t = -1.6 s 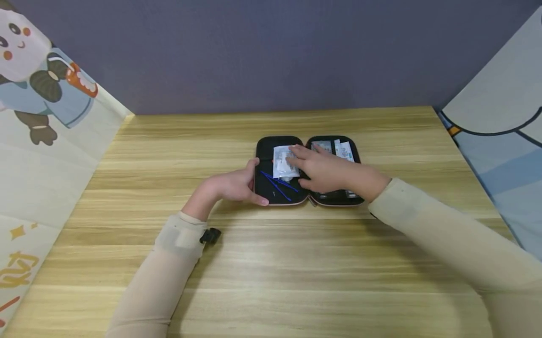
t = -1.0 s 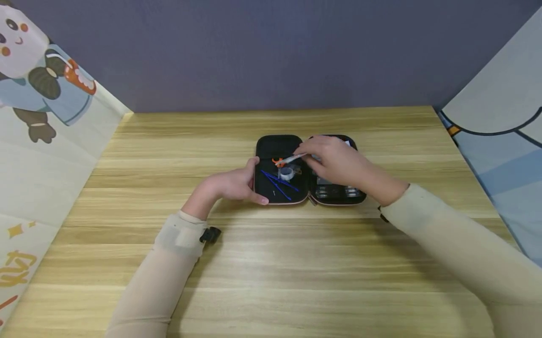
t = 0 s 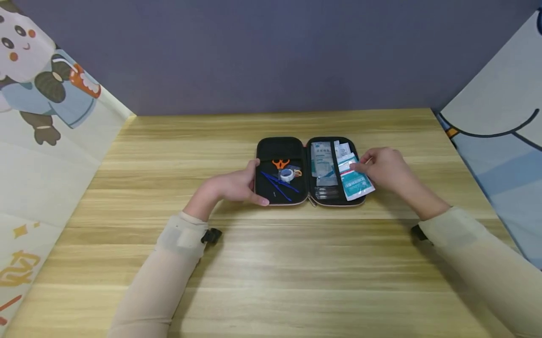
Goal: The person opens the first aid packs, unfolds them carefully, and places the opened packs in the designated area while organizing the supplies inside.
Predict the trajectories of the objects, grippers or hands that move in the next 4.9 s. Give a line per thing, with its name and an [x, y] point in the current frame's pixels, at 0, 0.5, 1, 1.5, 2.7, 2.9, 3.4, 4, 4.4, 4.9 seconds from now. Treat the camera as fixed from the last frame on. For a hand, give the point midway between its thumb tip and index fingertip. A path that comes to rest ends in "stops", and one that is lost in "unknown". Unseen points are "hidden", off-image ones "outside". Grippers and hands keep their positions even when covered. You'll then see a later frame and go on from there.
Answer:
teal and white sachet: [355, 177] [336, 182] [331, 184] stops
left hand: [265, 180] [266, 180] [265, 179] [266, 179] [273, 169] [278, 175] [287, 178] [273, 164] stops
right hand: [359, 167] [347, 174] [347, 177] [351, 175] [359, 179] stops

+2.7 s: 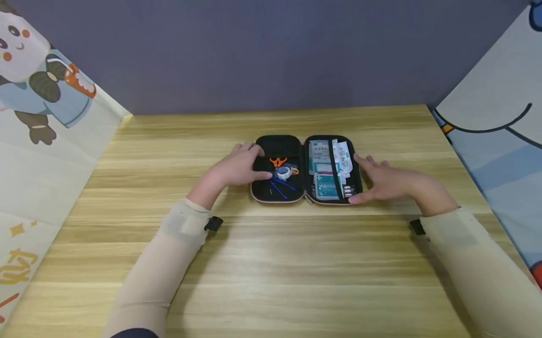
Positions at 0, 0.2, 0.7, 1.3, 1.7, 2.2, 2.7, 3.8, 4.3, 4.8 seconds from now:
orange-handled scissors: [278, 164] [278, 164] [280, 163] [280, 161] [283, 163] [285, 166] [282, 160] [280, 148] stops
left hand: [269, 167] [275, 172] [284, 175] [269, 162] [271, 164] [273, 163] [268, 162] [269, 151] [270, 161] [263, 179]

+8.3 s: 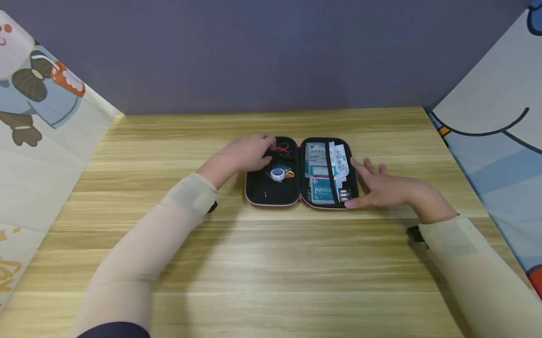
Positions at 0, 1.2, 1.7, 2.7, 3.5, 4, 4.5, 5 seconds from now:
white tape roll in clear wrapper: [278, 174] [278, 166] [266, 167] [261, 184] [260, 187] stops
left hand: [276, 154] [283, 164] [266, 170] [264, 176] [261, 181] [261, 182] [291, 172] [286, 181]

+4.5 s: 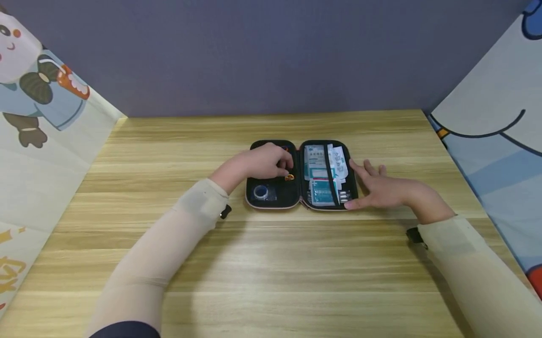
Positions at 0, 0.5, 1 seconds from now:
small orange ring-shaped item: [289, 177] [284, 183] [282, 190]
left hand: [291, 173] [287, 182] [286, 187]

